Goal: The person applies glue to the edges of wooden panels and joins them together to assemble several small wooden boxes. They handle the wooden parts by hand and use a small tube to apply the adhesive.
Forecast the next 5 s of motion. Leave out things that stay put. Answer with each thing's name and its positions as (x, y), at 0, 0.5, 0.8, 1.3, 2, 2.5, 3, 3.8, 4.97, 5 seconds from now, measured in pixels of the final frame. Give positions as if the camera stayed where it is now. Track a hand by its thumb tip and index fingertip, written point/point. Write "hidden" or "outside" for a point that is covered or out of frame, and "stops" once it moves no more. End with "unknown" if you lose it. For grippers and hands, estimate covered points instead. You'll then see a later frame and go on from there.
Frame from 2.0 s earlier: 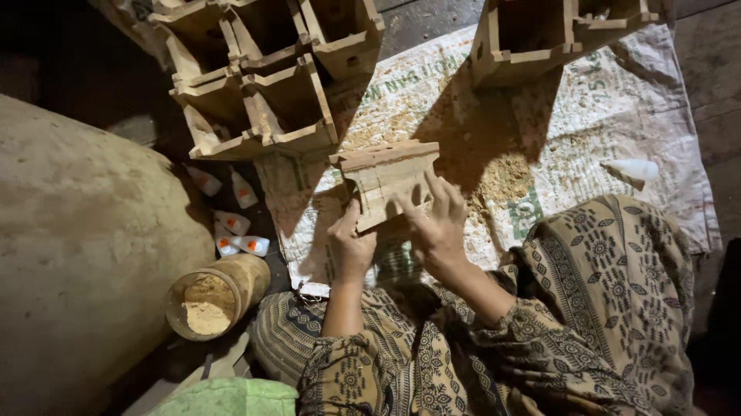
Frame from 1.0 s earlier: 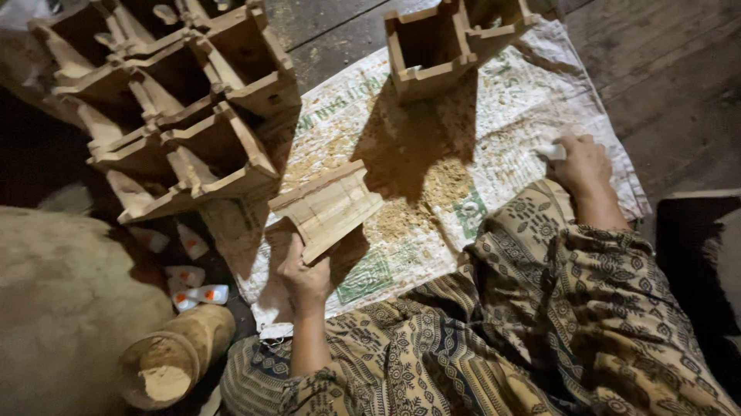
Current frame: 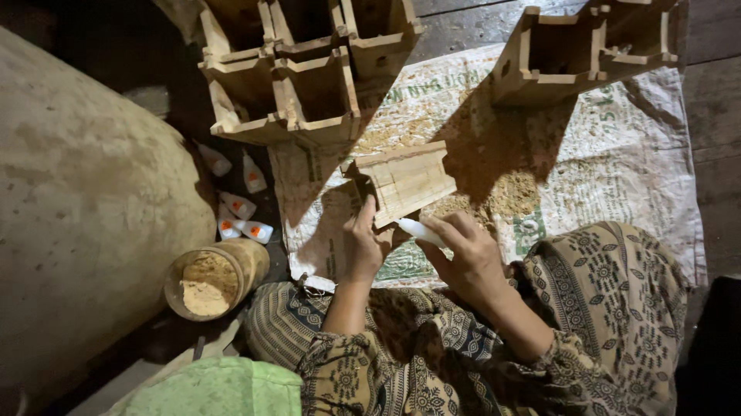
small wooden box: (402, 183) (405, 182) (407, 184) (405, 183) (402, 183) (403, 182) (400, 184) (398, 177) (385, 174) (385, 174)
small white glue bottle: (420, 231) (400, 236) (396, 237) (395, 234) (428, 223) (448, 214) (471, 206) (738, 193) outside outside
left hand: (393, 229)/(376, 206) (388, 226)/(376, 200) (386, 227)/(378, 201) (389, 228)/(377, 200) (394, 226)/(377, 202) (395, 228)/(376, 202) (395, 228)/(376, 202) (387, 221)/(371, 187) (359, 263)/(331, 242) (353, 259)/(327, 240)
right hand: (425, 240)/(423, 226) (418, 239)/(411, 229) (418, 240)/(407, 231) (418, 237)/(409, 230) (439, 228)/(436, 222) (451, 215)/(451, 211) (466, 210)/(468, 204) (664, 188)/(676, 181) outside outside

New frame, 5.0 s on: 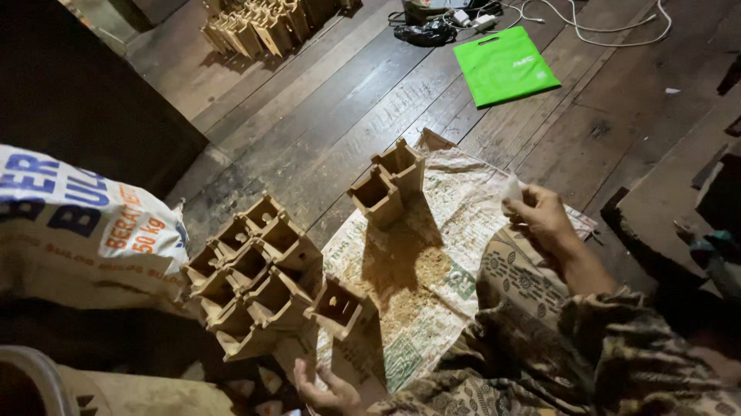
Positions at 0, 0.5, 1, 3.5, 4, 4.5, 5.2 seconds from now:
small white glue bottle: (513, 191) (505, 145) (466, 207) (473, 289) (465, 279) (464, 272) (466, 261)
left hand: (320, 363)/(302, 363) (305, 375)/(308, 369) (337, 371)/(329, 365) unknown
right hand: (508, 204)/(507, 195) (500, 168)/(502, 161) (515, 86)/(519, 86) (595, 22)/(602, 41) (585, 24)/(597, 47) (586, 43)/(584, 44) (470, 265)/(467, 255)

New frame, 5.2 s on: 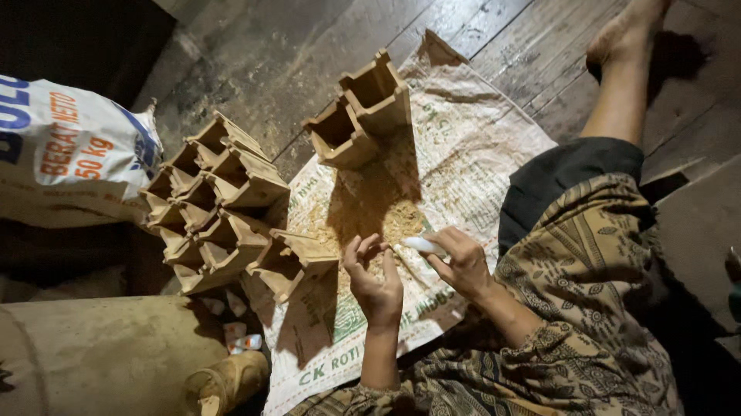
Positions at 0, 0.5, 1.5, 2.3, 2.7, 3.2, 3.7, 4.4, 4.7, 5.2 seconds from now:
small white glue bottle: (421, 245) (420, 246) (385, 323) (380, 330) (385, 305) (387, 300) (382, 314) (374, 341) (376, 339) (367, 344)
left hand: (389, 250)/(355, 236) (391, 260)/(365, 244) (374, 356)/(369, 345) (372, 343)/(372, 353) (377, 353)/(374, 351) (369, 355)/(372, 358) (354, 381)/(344, 375) (365, 363)/(356, 365) (367, 356)/(361, 355) (360, 355)/(356, 357)
right hand: (425, 251)/(423, 240) (427, 252)/(424, 243) (395, 329)/(383, 316) (393, 331)/(382, 324) (396, 313)/(382, 303) (395, 308)/(386, 294) (389, 324)/(381, 311) (389, 347)/(379, 335) (388, 350)/(380, 339) (381, 339)/(376, 332)

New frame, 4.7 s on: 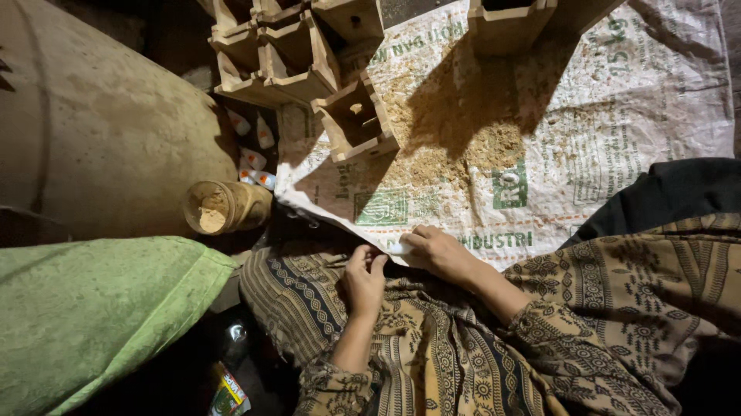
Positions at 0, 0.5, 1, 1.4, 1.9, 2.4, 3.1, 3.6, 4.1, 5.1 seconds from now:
small wooden box: (355, 119) (355, 119) (355, 119) (356, 123) (355, 140) (348, 141) (296, 175) (346, 169) (320, 179) (321, 167)
small white glue bottle: (402, 246) (396, 247) (638, 131) (627, 127) (650, 127) (616, 138) (616, 138) (616, 138) (575, 133) (587, 135)
white woven sack with green print: (493, 133) (495, 132) (486, 148) stops
left hand: (385, 256)/(378, 252) (381, 253)/(375, 252) (369, 237)/(360, 229) (356, 158)/(373, 144) (346, 187)/(365, 167) (354, 177)/(349, 173) (274, 181)/(266, 210) (315, 169)/(312, 163) (291, 178)/(291, 170) (303, 196)/(298, 166)
right hand: (406, 261)/(403, 247) (409, 249)/(405, 240) (630, 139)/(650, 123) (619, 131)/(639, 120) (628, 157)/(686, 130) (607, 163)/(673, 146) (617, 163)/(673, 146) (495, 226)/(477, 201) (570, 155)/(573, 127) (596, 158)/(642, 144)

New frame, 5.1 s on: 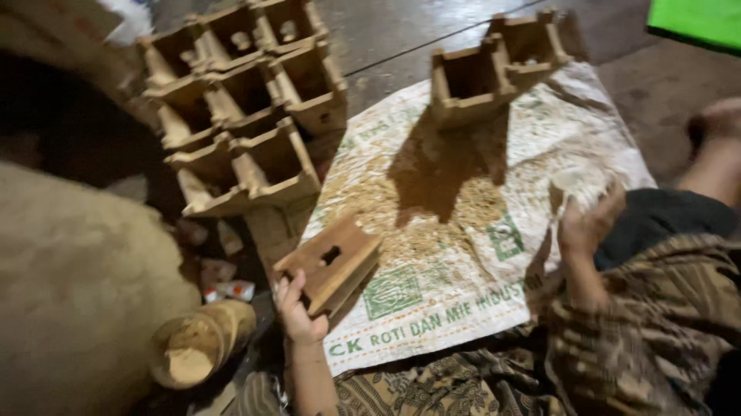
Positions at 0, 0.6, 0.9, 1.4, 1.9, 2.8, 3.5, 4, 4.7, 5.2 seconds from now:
small wooden box: (329, 265) (367, 265) (357, 259) (367, 268) (348, 256) (375, 261) stops
left hand: (322, 304)/(306, 272) (324, 281)/(325, 268) (283, 281)/(326, 254) (319, 276)/(329, 272) (319, 264)/(316, 277) (346, 266)/(352, 272) (355, 263)/(356, 281) (369, 283)/(354, 268) (370, 280)/(352, 262) (374, 279)/(355, 261)
right hand: (578, 196)/(615, 179) (413, 262)/(410, 259) (402, 278)/(409, 267) (423, 250)/(408, 259) (436, 207)/(447, 185) (412, 243)/(414, 228) (416, 221)/(415, 206) (466, 207)/(470, 190) (405, 238)/(410, 226) (412, 243)/(410, 213)

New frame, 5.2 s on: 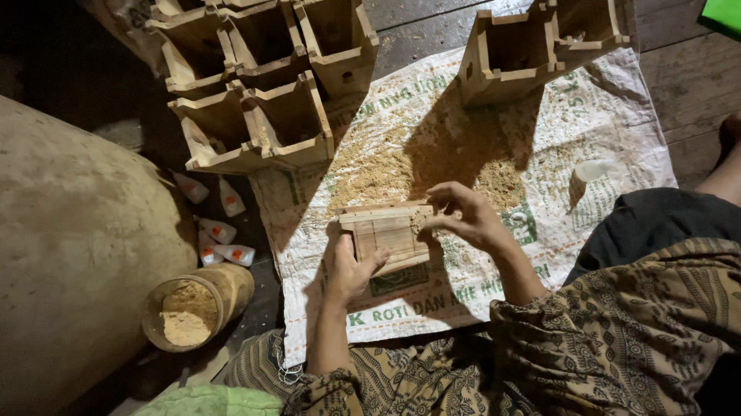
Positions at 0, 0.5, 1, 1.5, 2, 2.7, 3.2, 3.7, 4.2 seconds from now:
left hand: (380, 258)/(361, 237) (383, 259)/(361, 239) (379, 260)/(360, 241) (379, 259)/(360, 236) (385, 263)/(362, 240) (394, 255)/(376, 239) (404, 264)/(379, 246) (393, 262)/(368, 240) (399, 256)/(372, 241)
right hand: (429, 225)/(429, 194) (423, 208)/(424, 188) (412, 213)/(418, 197) (454, 185)/(457, 179) (461, 189)/(465, 199) (389, 247)/(389, 219) (495, 189)/(513, 172) (444, 173)/(448, 173) (394, 215)/(398, 201)

